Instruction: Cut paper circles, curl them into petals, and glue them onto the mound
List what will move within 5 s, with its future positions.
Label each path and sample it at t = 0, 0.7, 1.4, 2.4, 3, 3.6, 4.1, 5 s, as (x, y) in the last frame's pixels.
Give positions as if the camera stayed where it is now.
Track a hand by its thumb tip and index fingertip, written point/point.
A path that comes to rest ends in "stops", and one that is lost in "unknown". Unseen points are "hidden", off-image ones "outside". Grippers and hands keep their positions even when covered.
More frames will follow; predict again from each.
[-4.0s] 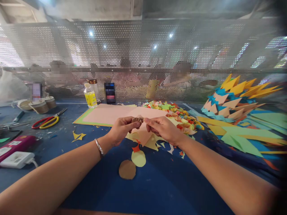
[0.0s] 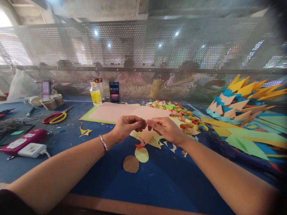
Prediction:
small dark-handled scissors: hidden hidden (149, 118) (151, 117) (150, 123) (148, 132) (150, 134) (159, 121)
small brown cardboard circle: (142, 125) (143, 124) (143, 124) (142, 123) (138, 129) (137, 136) (138, 140) (131, 140)
pink paper circle: hidden hidden hidden hidden (144, 131) (149, 146) stops
left hand: (145, 123)/(145, 126) (145, 122)/(146, 126) (145, 122)/(145, 124) (146, 120)/(142, 123) (143, 122)/(141, 129) (138, 132)/(137, 132) (139, 143)/(139, 140) unknown
right hand: (148, 121)/(151, 132) (149, 120)/(151, 132) (151, 118)/(153, 130) (148, 121)/(148, 125) (146, 129)/(149, 134) (146, 140)/(151, 142) (150, 140)/(157, 141) (158, 124)/(160, 125)

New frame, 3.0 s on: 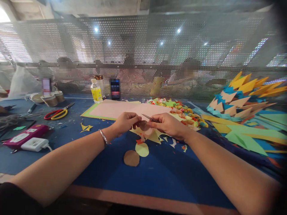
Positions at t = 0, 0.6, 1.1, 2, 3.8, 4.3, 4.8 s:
small dark-handled scissors: (150, 118) (148, 128) (150, 129) (159, 117) (161, 111) (152, 124) (151, 125)
small brown cardboard circle: (139, 122) (138, 130) (138, 133) (131, 134) stops
pink paper circle: (144, 125) (148, 140) stops
yellow paper sheet: (155, 136) (155, 136) (155, 136) (155, 136) hidden (119, 102) (125, 108)
left hand: (143, 118)/(141, 125) (139, 127)/(137, 127) (139, 137)/(139, 135) unknown
right hand: (146, 124)/(149, 129) (146, 134)/(151, 137) (150, 135)/(156, 137) (158, 120)/(160, 121) (152, 113)/(156, 117) (150, 128)/(153, 129) (149, 128)/(151, 128)

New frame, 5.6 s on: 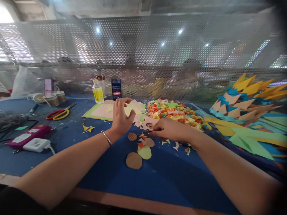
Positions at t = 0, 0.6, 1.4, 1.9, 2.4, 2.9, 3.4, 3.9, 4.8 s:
small dark-handled scissors: (150, 130) (146, 138) (150, 133) (150, 132) (152, 131) (154, 130) (155, 128) (157, 127) (161, 132)
red-orange paper scrap: (141, 145) (141, 145) (142, 140) (160, 143) stops
left hand: (131, 111)/(131, 103) (128, 110)/(128, 102) (127, 109)/(127, 101) (128, 111)/(129, 104) (128, 112)/(130, 105) (128, 112)/(130, 107) (128, 112)/(130, 107) (137, 124)/(144, 123) (151, 144)/(150, 140)
right hand: (150, 134)/(159, 141) (150, 138)/(159, 144) (150, 135)/(157, 142) (149, 135)/(156, 143) (149, 133)/(156, 139) (149, 131)/(153, 134) (152, 130)/(154, 133) (156, 128)/(162, 134) (166, 134)/(172, 137)

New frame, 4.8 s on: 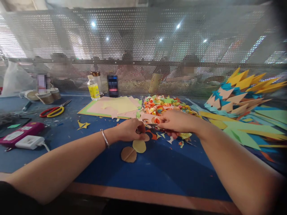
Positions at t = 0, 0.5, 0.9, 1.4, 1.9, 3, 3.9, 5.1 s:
small dark-handled scissors: (155, 126) (164, 141) stops
yellow paper circle: (139, 146) (139, 147) (140, 123) (140, 121) (141, 121) (140, 119) (140, 119) (142, 123)
left hand: (145, 138)/(145, 134) (141, 146)/(139, 142) (142, 122)/(141, 115) (140, 121)/(141, 116) (143, 120)/(142, 112) (140, 122)/(142, 112) (140, 123)/(142, 110) (142, 126)/(143, 123)
right hand: (160, 128)/(166, 131) (159, 130)/(169, 137) (152, 123)/(151, 122) (145, 122)/(141, 121) (144, 122)/(146, 125) (142, 121)/(147, 123) (143, 123)/(145, 125) (145, 126)/(149, 127)

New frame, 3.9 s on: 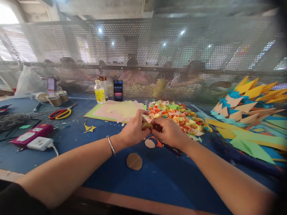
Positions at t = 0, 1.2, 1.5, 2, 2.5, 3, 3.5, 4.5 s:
left hand: (147, 130)/(149, 116) (149, 132)/(150, 129) (145, 125)/(144, 123) (145, 122)/(143, 121) (147, 121)/(149, 123) (150, 125)/(151, 124) (151, 126)/(150, 125) (147, 131)/(147, 131)
right hand: (150, 130)/(152, 131) (151, 132)/(156, 134) (155, 125)/(156, 127) (149, 127)/(146, 126) (149, 125)/(149, 126) (149, 124)/(151, 125) (148, 125)/(150, 125) (148, 127)/(150, 128)

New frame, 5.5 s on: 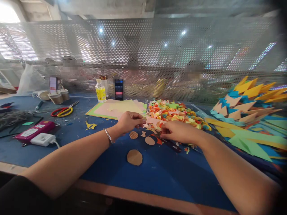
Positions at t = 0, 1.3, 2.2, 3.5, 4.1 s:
small dark-handled scissors: (170, 142) (160, 135) (158, 134) (163, 133) (169, 141)
left hand: (147, 121)/(146, 123) (148, 122)/(147, 124) (148, 122)/(146, 124) (144, 117)/(142, 119) (153, 125)/(149, 128)
right hand: (161, 136)/(167, 136) (159, 131)/(166, 132) (157, 131)/(164, 132) (158, 129)/(162, 132) (154, 124)/(155, 127)

